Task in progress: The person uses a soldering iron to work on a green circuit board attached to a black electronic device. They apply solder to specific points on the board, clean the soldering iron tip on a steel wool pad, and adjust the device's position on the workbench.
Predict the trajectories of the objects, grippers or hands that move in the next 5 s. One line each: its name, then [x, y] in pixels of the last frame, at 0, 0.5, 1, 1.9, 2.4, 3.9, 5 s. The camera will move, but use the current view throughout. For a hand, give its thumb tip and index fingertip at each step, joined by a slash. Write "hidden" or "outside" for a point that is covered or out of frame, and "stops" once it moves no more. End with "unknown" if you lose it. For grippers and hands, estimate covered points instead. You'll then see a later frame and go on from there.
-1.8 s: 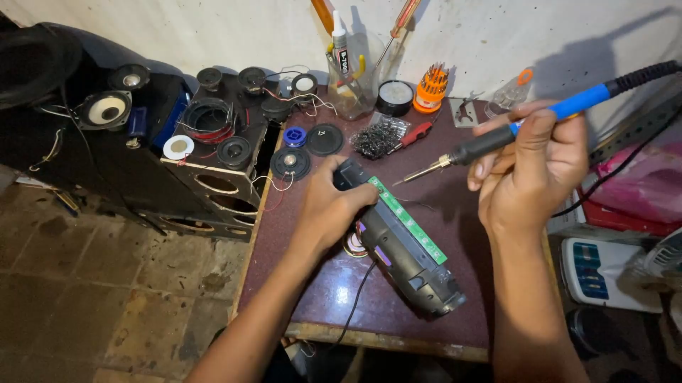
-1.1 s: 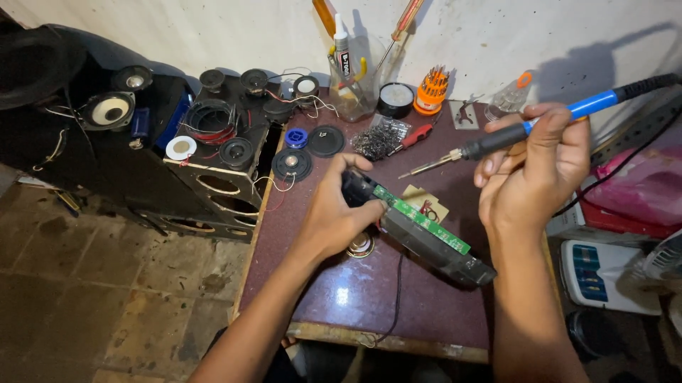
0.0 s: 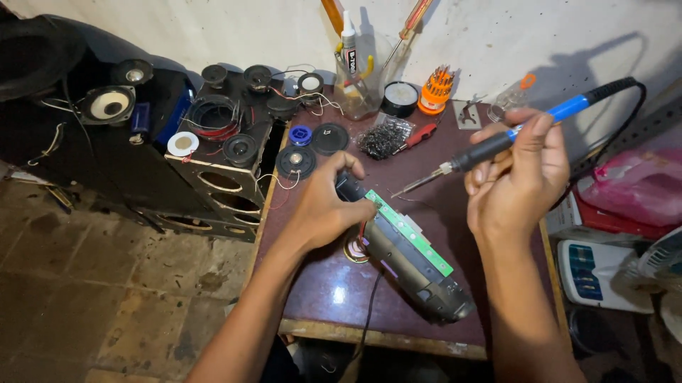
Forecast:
blue-handled soldering iron: [507, 138] [498, 135] [504, 132] [488, 139] [483, 140] [477, 137] [504, 159]
left hand: [367, 210]/[360, 179] [381, 208]/[368, 186] [377, 204]/[367, 183] [379, 207]/[367, 189] [381, 206]/[367, 189] [380, 205]/[366, 187] [382, 211]/[370, 191]
right hand: [545, 120]/[513, 122] [536, 117]/[498, 112] [542, 113]/[503, 103] [523, 121]/[492, 108] [517, 120]/[485, 107] [507, 115]/[482, 115] [545, 143]/[512, 144]

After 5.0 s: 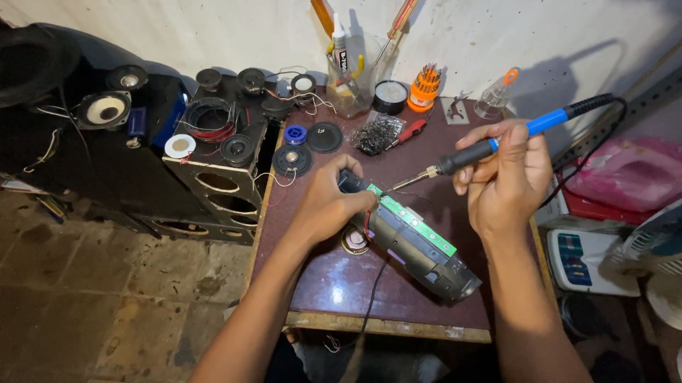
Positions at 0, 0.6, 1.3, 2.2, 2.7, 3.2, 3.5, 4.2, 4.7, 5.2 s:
blue-handled soldering iron: [488, 147] [496, 145] [496, 142] [497, 141] [490, 144] [497, 149] [470, 167] [446, 174] [436, 186] [433, 190]
black speaker device with green circuit board: [410, 239] [410, 241] [413, 242] [413, 244] [412, 243] [408, 235] [405, 228] [411, 221] stops
left hand: [377, 202]/[364, 184] [371, 202]/[360, 184] [386, 206]/[363, 187] [378, 208]/[365, 185] [376, 208]/[366, 184] [375, 211]/[358, 180] [375, 210]/[351, 181] [395, 217]/[361, 175] [401, 216]/[366, 176] [402, 217]/[368, 179]
right hand: [524, 129]/[495, 132] [530, 131]/[509, 136] [531, 129]/[506, 135] [531, 129]/[507, 134] [521, 131]/[502, 137] [514, 153]/[510, 137] [475, 184]/[480, 162] [414, 203]/[422, 190] [412, 203]/[414, 203] [411, 204]/[412, 210]

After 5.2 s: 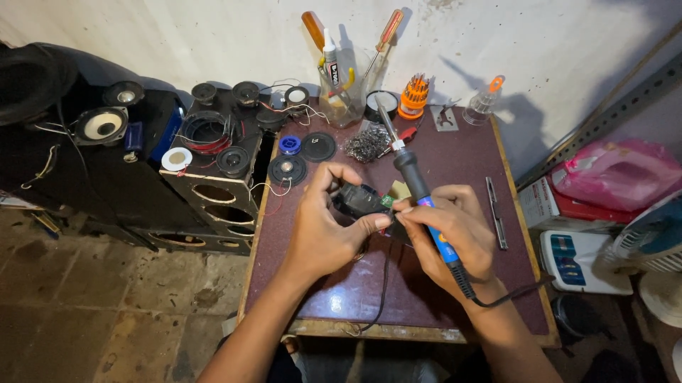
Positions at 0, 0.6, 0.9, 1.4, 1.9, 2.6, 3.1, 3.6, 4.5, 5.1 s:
blue-handled soldering iron: [422, 195] [422, 192] [423, 191] [427, 190] [415, 195] [429, 186] [498, 169] [423, 192] [458, 166] [429, 176]
right hand: [401, 209]/[402, 214] [396, 207]/[399, 209] [394, 209]/[398, 208] [397, 208]/[401, 206] [400, 209]/[399, 212] [404, 208]/[413, 205] [457, 174]/[477, 169] [399, 209]/[404, 208] [419, 194]/[442, 177] [403, 210]/[414, 185]

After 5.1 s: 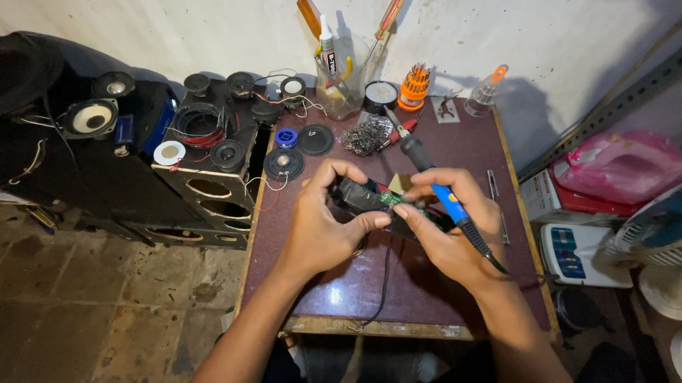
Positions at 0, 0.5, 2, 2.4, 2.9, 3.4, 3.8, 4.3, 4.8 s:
blue-handled soldering iron: [429, 170] [426, 177] [419, 186] [417, 185] [417, 182] [443, 176] [435, 175] [437, 174] [429, 179]
black speaker device with green circuit board: [399, 218] [398, 221] [397, 226] [395, 226] [395, 226] [395, 232] [388, 232] stops
left hand: [393, 219]/[361, 179] [389, 222]/[380, 182] [383, 219]/[376, 206] [385, 220]/[380, 210] [381, 222]/[379, 210] [363, 216]/[365, 208] [351, 207]/[347, 195] [349, 208]/[349, 188] [348, 204]/[346, 176]
right hand: [403, 206]/[415, 179] [402, 207]/[407, 181] [405, 211]/[400, 184] [406, 213]/[401, 186] [404, 209]/[401, 181] [419, 202]/[428, 176] [414, 200]/[423, 176] [416, 196]/[425, 175] [408, 202]/[414, 182]

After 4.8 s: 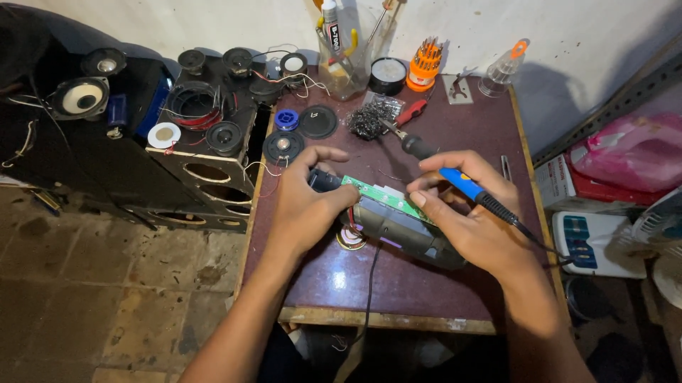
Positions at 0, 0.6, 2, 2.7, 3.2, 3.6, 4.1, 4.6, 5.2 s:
left hand: [351, 191]/[348, 161] [349, 180]/[356, 172] [359, 200]/[366, 189] [360, 192]/[358, 190] [356, 185]/[363, 185] [358, 197]/[362, 192] [359, 202]/[362, 193] [348, 189]/[353, 159] [348, 200]/[347, 188]
right hand: [416, 191]/[422, 168] [412, 193]/[423, 167] [410, 193]/[422, 168] [409, 195]/[422, 168] [409, 195]/[421, 168] [408, 197]/[421, 169] [405, 197]/[418, 169] stops

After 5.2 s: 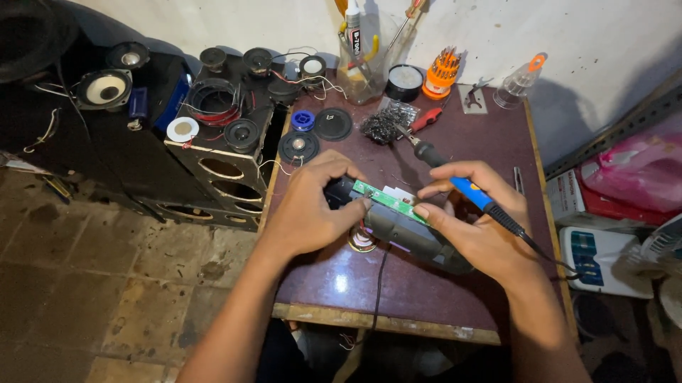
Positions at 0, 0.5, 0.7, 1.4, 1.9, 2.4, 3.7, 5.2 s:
blue-handled soldering iron: [450, 173] [448, 174] [449, 174] [448, 175] [447, 176] [448, 176] [458, 186] [538, 152]
black speaker device with green circuit board: [399, 226] [399, 226] [399, 226] [399, 227] [399, 228] [399, 226] [397, 229] [395, 241]
left hand: [364, 202]/[363, 190] [368, 199]/[365, 192] [365, 197]/[367, 194] [363, 200]/[363, 193] [364, 199]/[364, 195] [362, 198]/[365, 189] [360, 158]/[365, 138] [358, 169]/[359, 165]
right hand: [419, 204]/[434, 177] [417, 204]/[434, 177] [418, 205]/[434, 177] [417, 207]/[433, 179] [416, 208]/[433, 179] [422, 209]/[436, 181] [428, 210]/[447, 185] [554, 155]/[534, 142]

